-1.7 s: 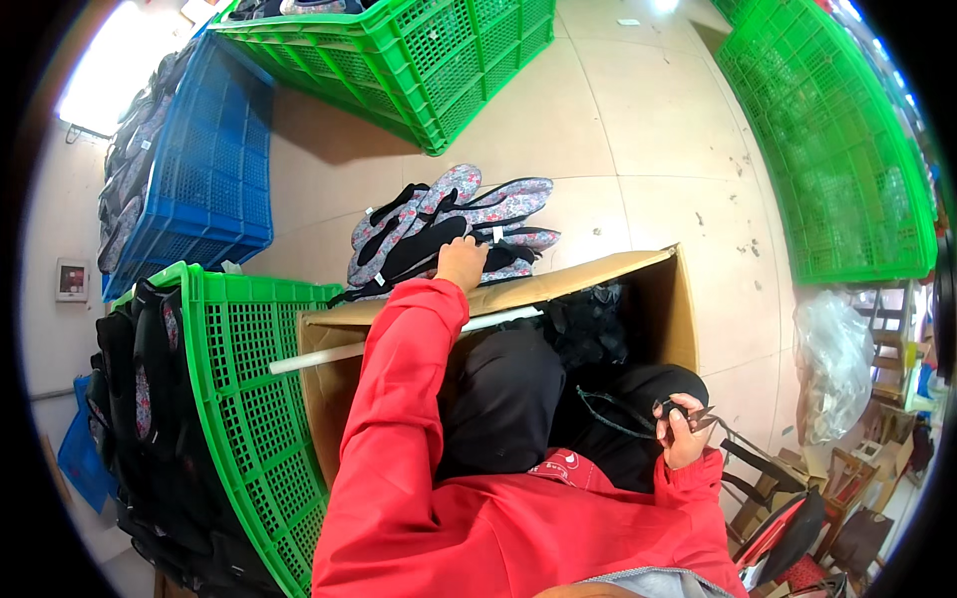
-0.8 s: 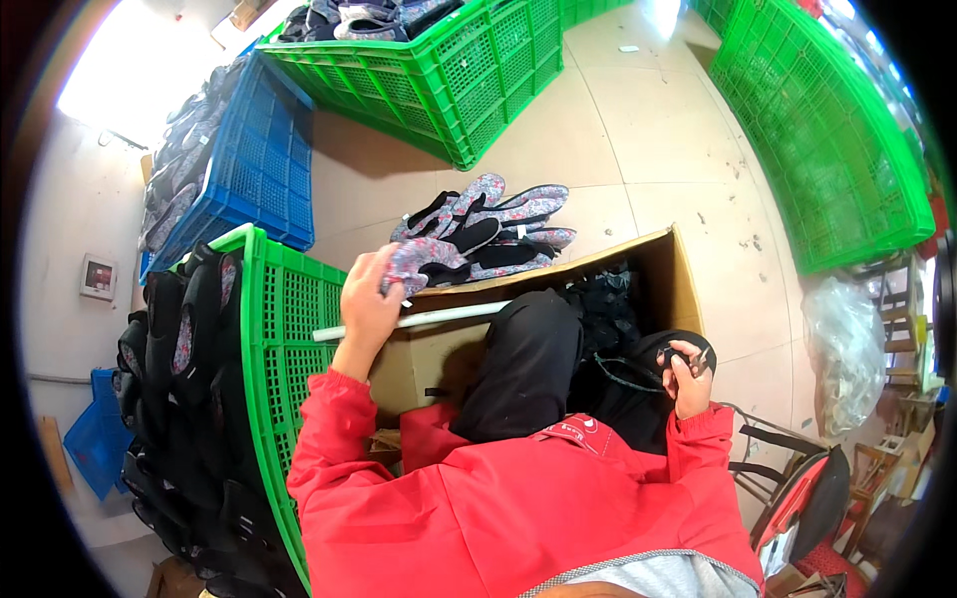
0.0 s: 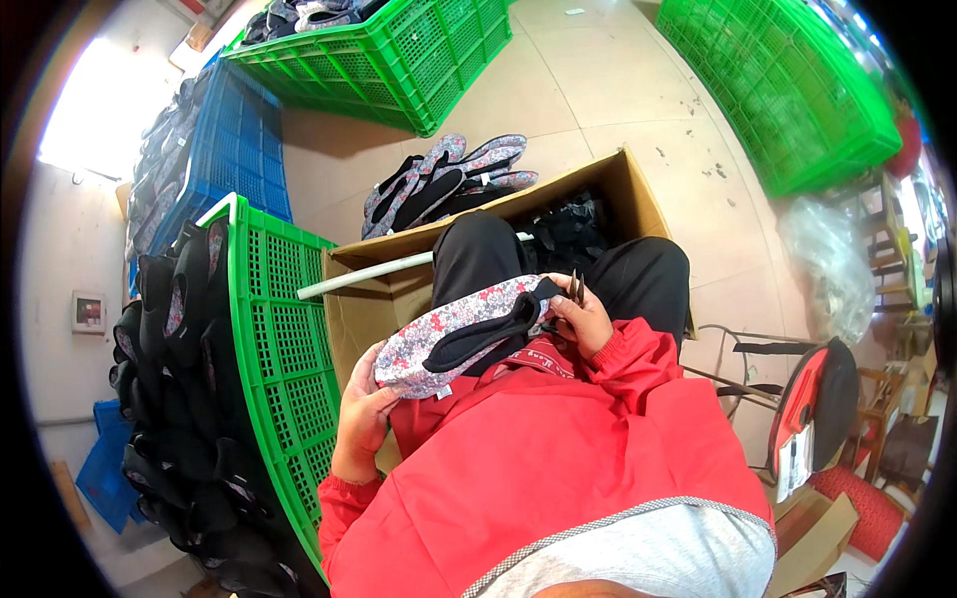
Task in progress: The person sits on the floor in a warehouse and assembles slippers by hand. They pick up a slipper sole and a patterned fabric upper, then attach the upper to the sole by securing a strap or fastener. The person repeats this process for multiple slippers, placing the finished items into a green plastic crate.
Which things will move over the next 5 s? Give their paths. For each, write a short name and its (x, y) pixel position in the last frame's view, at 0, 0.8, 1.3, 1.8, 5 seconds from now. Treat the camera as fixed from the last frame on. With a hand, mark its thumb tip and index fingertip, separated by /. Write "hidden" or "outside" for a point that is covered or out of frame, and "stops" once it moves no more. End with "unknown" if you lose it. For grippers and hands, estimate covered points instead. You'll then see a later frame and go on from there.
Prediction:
floral fabric slipper with black sole: (464, 332) (468, 334) (490, 321) (498, 310) (643, 371)
left hand: (401, 389)/(387, 341) (404, 360)/(388, 320) (476, 380)/(473, 354) (486, 356)/(487, 329) (636, 368)/(667, 350)

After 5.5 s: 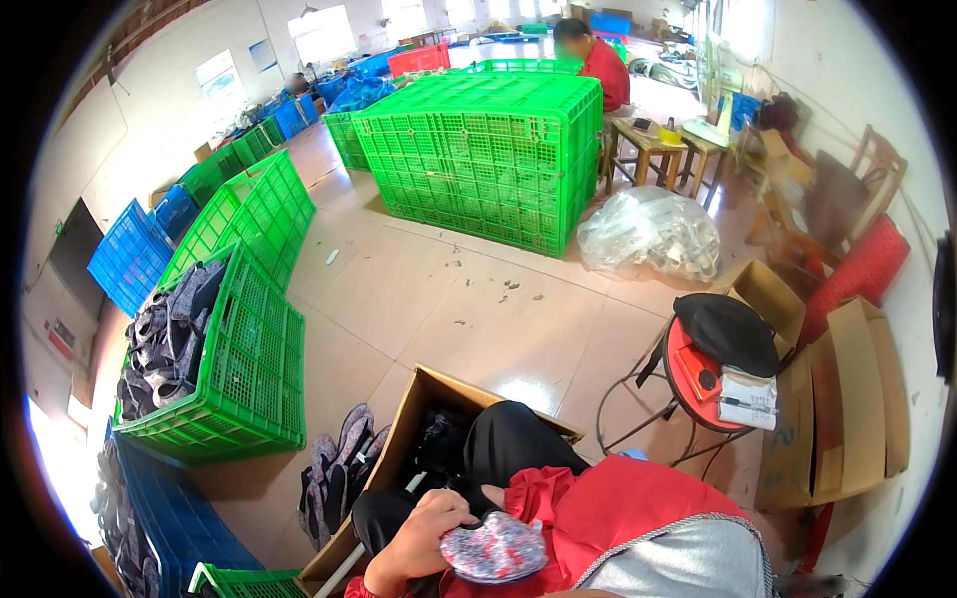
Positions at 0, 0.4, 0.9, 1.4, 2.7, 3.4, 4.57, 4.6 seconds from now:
floral fabric slipper with black sole: (490, 547) (422, 561) (414, 574) (420, 569) stops
small black thread snips: hidden hidden (460, 493) (460, 496) (444, 503) (422, 524) (420, 496) (424, 496)
left hand: (470, 546)/(473, 525) (408, 561)/(411, 541) (369, 591)/(360, 573) (401, 576)/(396, 556) (400, 527)/(399, 529) (399, 525)/(404, 528) (394, 521)/(398, 516) (395, 522)/(399, 519)

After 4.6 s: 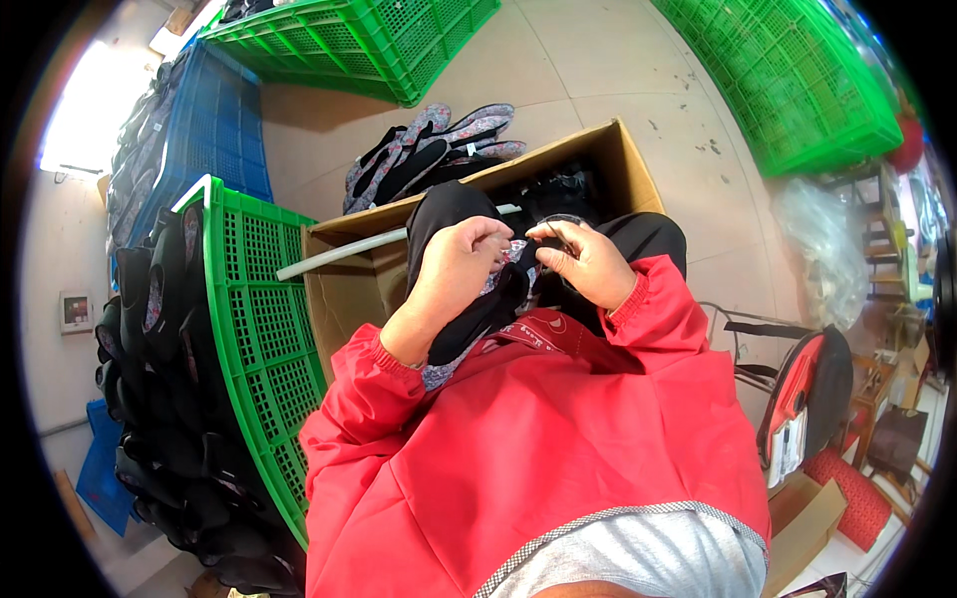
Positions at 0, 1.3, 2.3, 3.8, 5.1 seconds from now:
small black thread snips: (559, 238) (606, 207) (544, 260) (549, 267) (539, 250)
left hand: (503, 239)/(507, 239) (524, 257)/(516, 262) (531, 245)/(531, 255) (513, 236)/(510, 234) (526, 243)/(523, 248)
right hand: (537, 256)/(534, 232) (591, 215)/(576, 215) (544, 268)/(552, 269) (552, 261)/(550, 273) (537, 260)/(548, 260)

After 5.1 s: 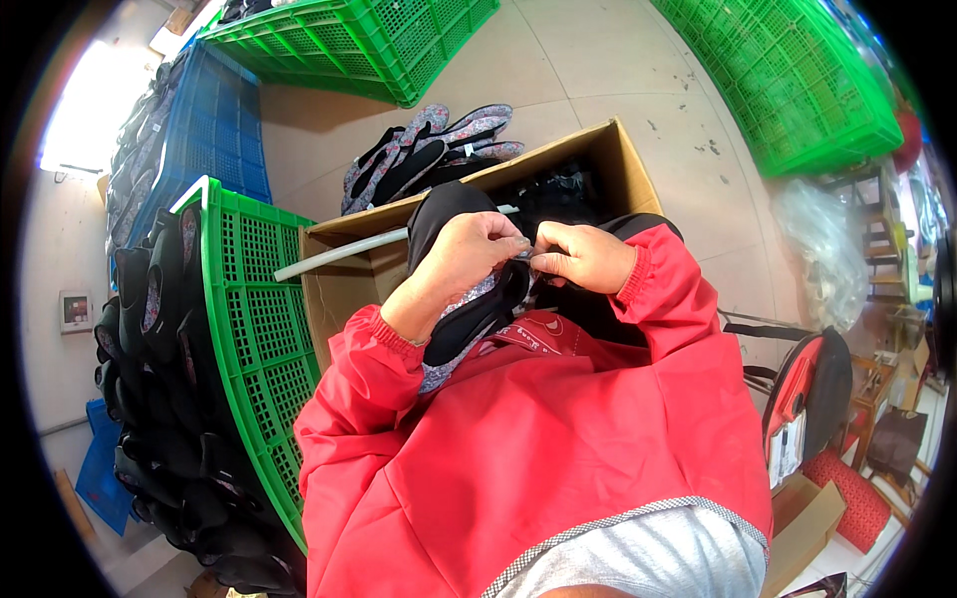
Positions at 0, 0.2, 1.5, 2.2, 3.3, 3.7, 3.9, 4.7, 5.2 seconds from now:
floral fabric slipper with black sole: (476, 314) (475, 314) (478, 312) (480, 309) (482, 315) (482, 316) (482, 316) (478, 314) (498, 296)
small black thread snips: (535, 251) (535, 251) (555, 231) (543, 259) (548, 300) (531, 295) (531, 295) (542, 275) (540, 217)
left hand: (522, 244)/(519, 250) (521, 245)/(519, 249) (517, 246)/(516, 244) (515, 238)/(513, 240) (501, 281)/(525, 269) (502, 279)/(519, 268) (501, 278)/(518, 267) (488, 293)/(487, 246) (489, 251)/(487, 218)
right hand: (533, 261)/(544, 262) (531, 262)/(544, 263) (532, 243)/(541, 244) (541, 262)/(545, 263) (551, 311)/(549, 291) (527, 311)/(532, 293) (524, 309)/(530, 291) (508, 293)/(539, 252) (529, 239)/(527, 211)

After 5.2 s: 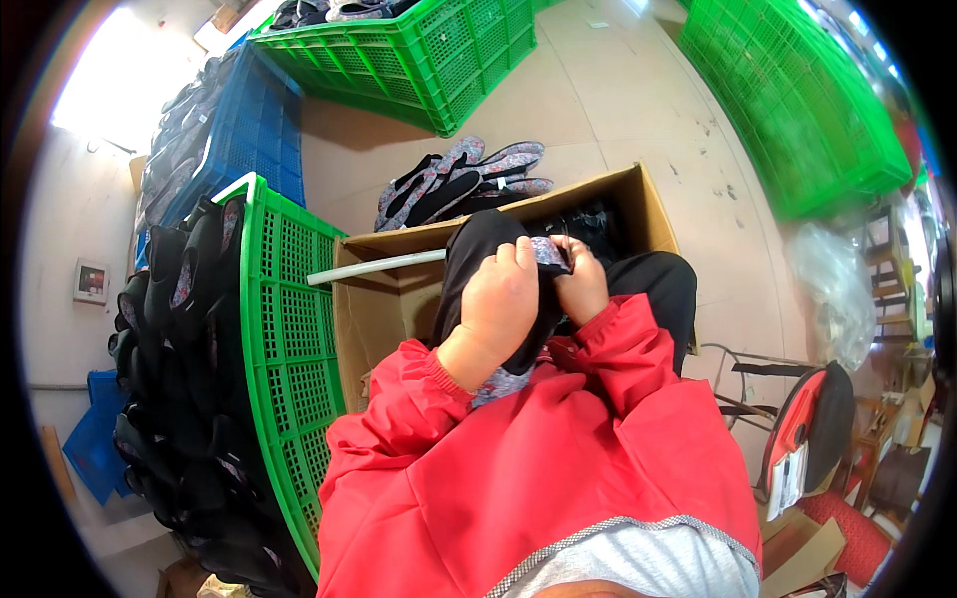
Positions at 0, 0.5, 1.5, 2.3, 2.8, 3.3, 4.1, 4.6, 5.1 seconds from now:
floral fabric slipper with black sole: (523, 317) (541, 305) (528, 364) (442, 279) (483, 280) (487, 294) (478, 302) stops
small black thread snips: (567, 248) (563, 260) (553, 293) (548, 296) (588, 283) (579, 303) (574, 314) (570, 288) (547, 287)
left hand: (520, 274)/(521, 243) (530, 258)/(543, 223) (500, 337)/(544, 337) (363, 265)/(385, 234) (363, 284)/(356, 273) (520, 284)/(530, 251) (524, 291)/(518, 289) (525, 277)/(523, 276) (531, 272)/(530, 267)
right hand: (555, 268)/(555, 242) (575, 259)/(567, 229) (544, 319)/(526, 311) (536, 302)/(519, 297) (555, 297)/(556, 277) (547, 315)/(550, 288) (547, 326)/(547, 298) (574, 299)/(565, 272) (556, 297)/(554, 285)

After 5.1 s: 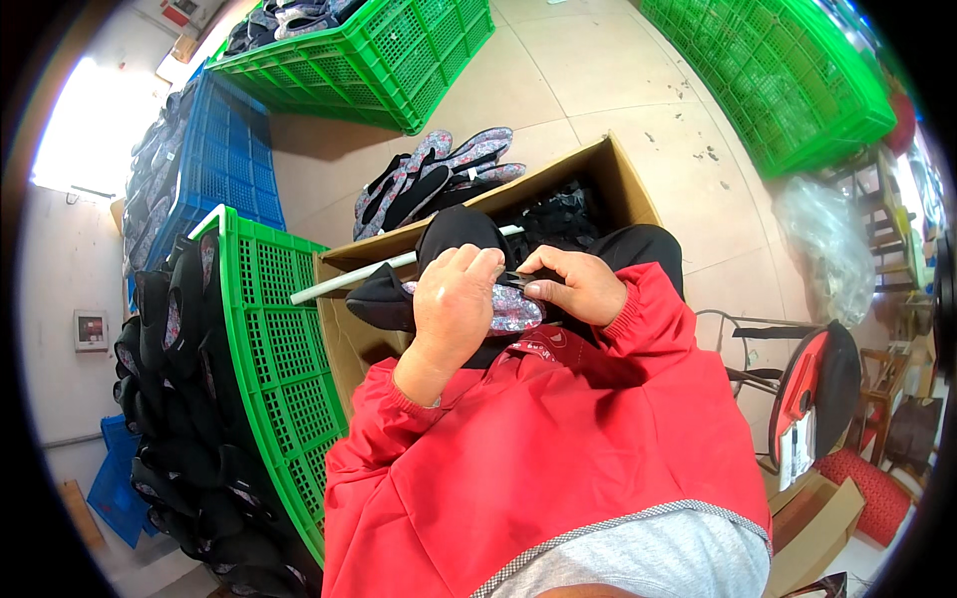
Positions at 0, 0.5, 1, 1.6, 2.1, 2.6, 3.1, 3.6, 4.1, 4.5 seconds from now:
floral fabric slipper with black sole: (449, 303) (448, 304) (468, 291) (468, 309) (488, 330) (490, 335) (480, 342) (480, 341) (482, 339) (489, 347)
small black thread snips: (517, 280) (515, 280) (553, 270) (549, 273) (566, 291) (547, 292) (509, 294) (505, 292) (519, 292) (564, 305)
left hand: (497, 268)/(494, 263) (499, 267)/(499, 262) (460, 222)/(462, 191) (481, 313)/(491, 270) (490, 307)/(487, 287) (494, 290)/(489, 289) (483, 283)/(481, 283) (483, 283)/(482, 283) (484, 272)/(482, 255) (497, 344)/(474, 320)
right hand: (528, 289)/(526, 276) (524, 286)/(524, 275) (526, 284)/(519, 263) (538, 285)/(528, 299) (549, 290)/(539, 304) (552, 283)/(550, 285) (512, 302)/(527, 291) (507, 297)/(522, 287) (518, 303)/(524, 280) (551, 311)/(544, 312)

